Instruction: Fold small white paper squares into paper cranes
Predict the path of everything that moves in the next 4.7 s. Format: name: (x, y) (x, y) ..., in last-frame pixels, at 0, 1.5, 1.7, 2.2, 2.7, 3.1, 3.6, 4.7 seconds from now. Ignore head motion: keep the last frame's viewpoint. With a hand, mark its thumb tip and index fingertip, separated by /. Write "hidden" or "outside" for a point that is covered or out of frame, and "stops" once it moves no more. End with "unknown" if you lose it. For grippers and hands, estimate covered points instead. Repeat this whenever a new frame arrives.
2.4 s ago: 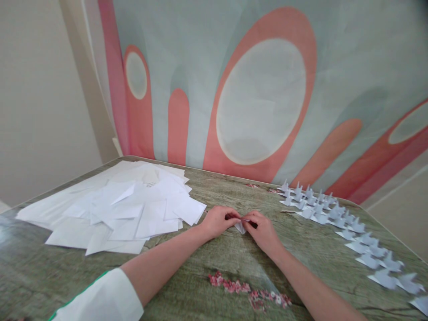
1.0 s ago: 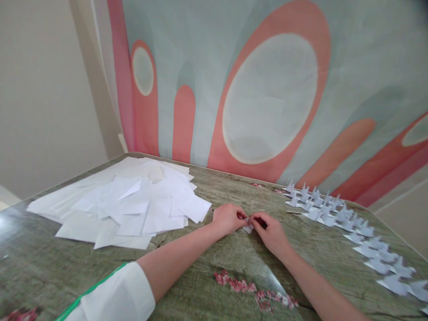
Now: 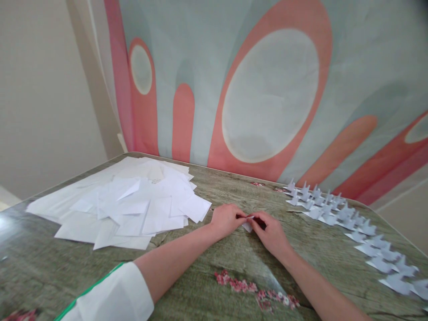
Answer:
left hand: (248, 219)/(247, 219) (243, 222)/(240, 223) (243, 222)/(241, 223) (242, 223)/(241, 224) (242, 228)/(247, 225) (246, 234)/(249, 232) (243, 237)/(249, 234) (241, 228)/(244, 231)
right hand: (252, 220)/(248, 221) (254, 226)/(247, 223) (256, 226)/(247, 223) (259, 227)/(247, 223) (257, 225)/(247, 226) (258, 225)/(247, 225) (259, 225)/(247, 224) (249, 225)/(252, 222)

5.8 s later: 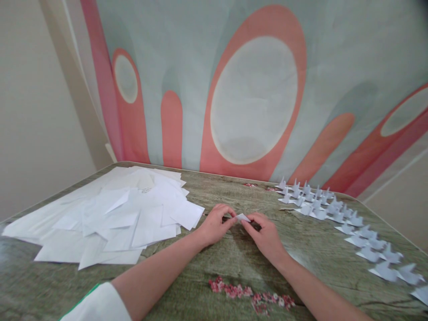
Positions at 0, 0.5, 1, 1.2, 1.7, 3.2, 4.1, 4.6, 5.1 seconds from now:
left hand: (236, 220)/(236, 219) (238, 224)/(238, 223) (241, 235)/(245, 225) (239, 230)/(242, 223) (232, 225)/(235, 227) (239, 230)/(242, 226) (239, 227)/(245, 221) (238, 226)/(244, 225) (237, 225)/(244, 220)
right hand: (244, 222)/(242, 224) (244, 224)/(242, 225) (244, 226)/(243, 230) (245, 225)/(245, 231) (251, 223)/(246, 216) (246, 226)/(244, 221) stops

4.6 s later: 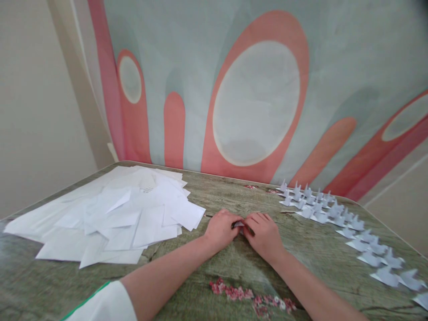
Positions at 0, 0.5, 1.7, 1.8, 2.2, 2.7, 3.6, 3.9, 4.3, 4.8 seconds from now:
left hand: (239, 228)/(245, 227) (238, 227)/(245, 221) (240, 227)/(246, 223) (241, 226)/(246, 223) (240, 226)/(244, 215) (240, 227)/(244, 214) (242, 229)/(245, 217) (241, 230)/(245, 216) (240, 228)/(245, 217) (241, 229)/(246, 219)

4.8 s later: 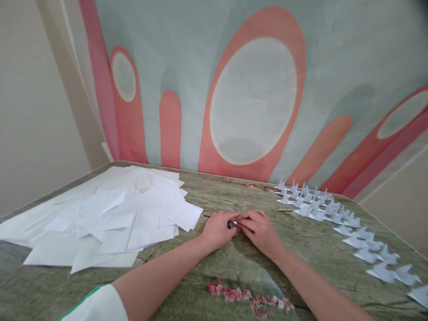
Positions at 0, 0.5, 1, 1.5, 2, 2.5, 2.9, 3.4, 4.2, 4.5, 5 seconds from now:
small folded white paper: (233, 224) (234, 224) (237, 227) stops
left hand: (238, 229)/(244, 218) (238, 228)/(242, 224) (238, 231)/(238, 232) (239, 231)/(236, 234) (244, 240)/(241, 231) (243, 248)/(240, 236) (240, 255)/(236, 242) (233, 228)/(239, 223) (232, 224)/(235, 220) (233, 223)/(236, 219) (233, 224)/(238, 222)
right hand: (240, 225)/(235, 223) (242, 225)/(239, 227) (242, 226)/(242, 228) (245, 228)/(238, 228) (251, 230)/(240, 229) (249, 230)/(243, 232) (248, 230)/(240, 228) (245, 229)/(239, 225) (242, 229)/(237, 222) (242, 225)/(236, 223) (242, 223)/(236, 222)

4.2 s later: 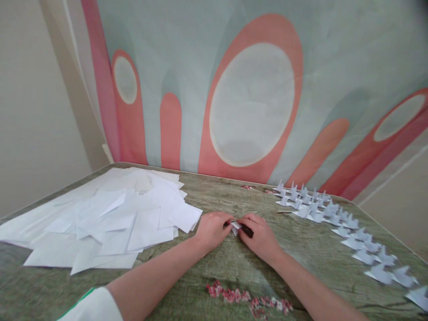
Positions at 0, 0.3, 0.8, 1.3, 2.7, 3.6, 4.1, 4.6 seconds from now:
left hand: (232, 226)/(234, 222) (232, 224)/(235, 220) (232, 226)/(238, 223) (233, 224)/(238, 222) (235, 224)/(240, 224) (239, 228)/(241, 225) (239, 223)/(240, 222) (243, 225)/(239, 222)

